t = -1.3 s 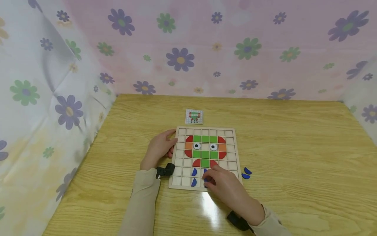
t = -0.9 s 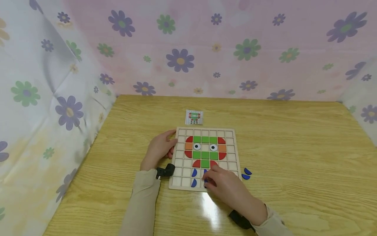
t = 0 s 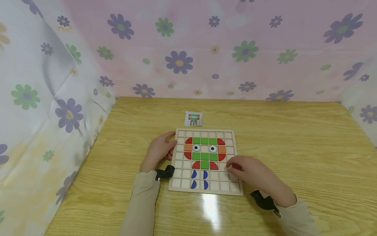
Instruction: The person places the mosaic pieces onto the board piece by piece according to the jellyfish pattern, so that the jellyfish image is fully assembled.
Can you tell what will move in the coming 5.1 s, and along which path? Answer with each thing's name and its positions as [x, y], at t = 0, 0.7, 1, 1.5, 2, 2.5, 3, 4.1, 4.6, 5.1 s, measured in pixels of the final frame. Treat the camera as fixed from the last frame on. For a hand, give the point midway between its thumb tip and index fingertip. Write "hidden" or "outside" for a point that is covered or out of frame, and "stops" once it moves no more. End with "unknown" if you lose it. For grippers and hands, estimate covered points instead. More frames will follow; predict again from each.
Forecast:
blue semicircle mosaic piece: hidden [246, 172] [246, 172] [247, 169] [247, 165] [247, 164] hidden [235, 166] [233, 163] [221, 167]
right hand: [231, 171] [248, 169] [248, 171] [249, 171] [251, 167] [249, 167] [244, 164] [234, 170] [233, 167] [223, 170]

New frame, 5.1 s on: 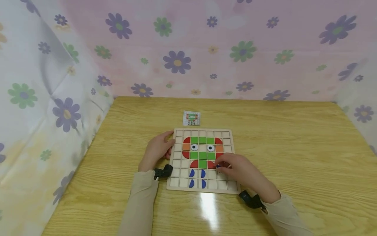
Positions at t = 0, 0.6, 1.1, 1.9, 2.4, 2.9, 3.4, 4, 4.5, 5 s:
blue semicircle mosaic piece: [219, 166] [214, 170] [212, 173] stops
blue semicircle mosaic piece: [242, 177] [242, 177] [242, 177] [242, 177] [242, 177] [242, 177] [242, 177] [242, 174] [243, 166] [244, 158]
right hand: [220, 169] [215, 172] [214, 173] [215, 173] [215, 176] [223, 170] [240, 170] [244, 175] [247, 168] [243, 162]

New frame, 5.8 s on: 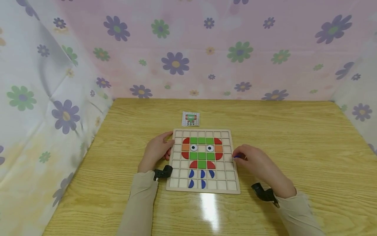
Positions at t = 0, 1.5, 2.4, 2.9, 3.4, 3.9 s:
blue semicircle mosaic piece: [239, 155] [221, 175] [214, 185] stops
right hand: [237, 160] [221, 173] [214, 183] [214, 183] stops

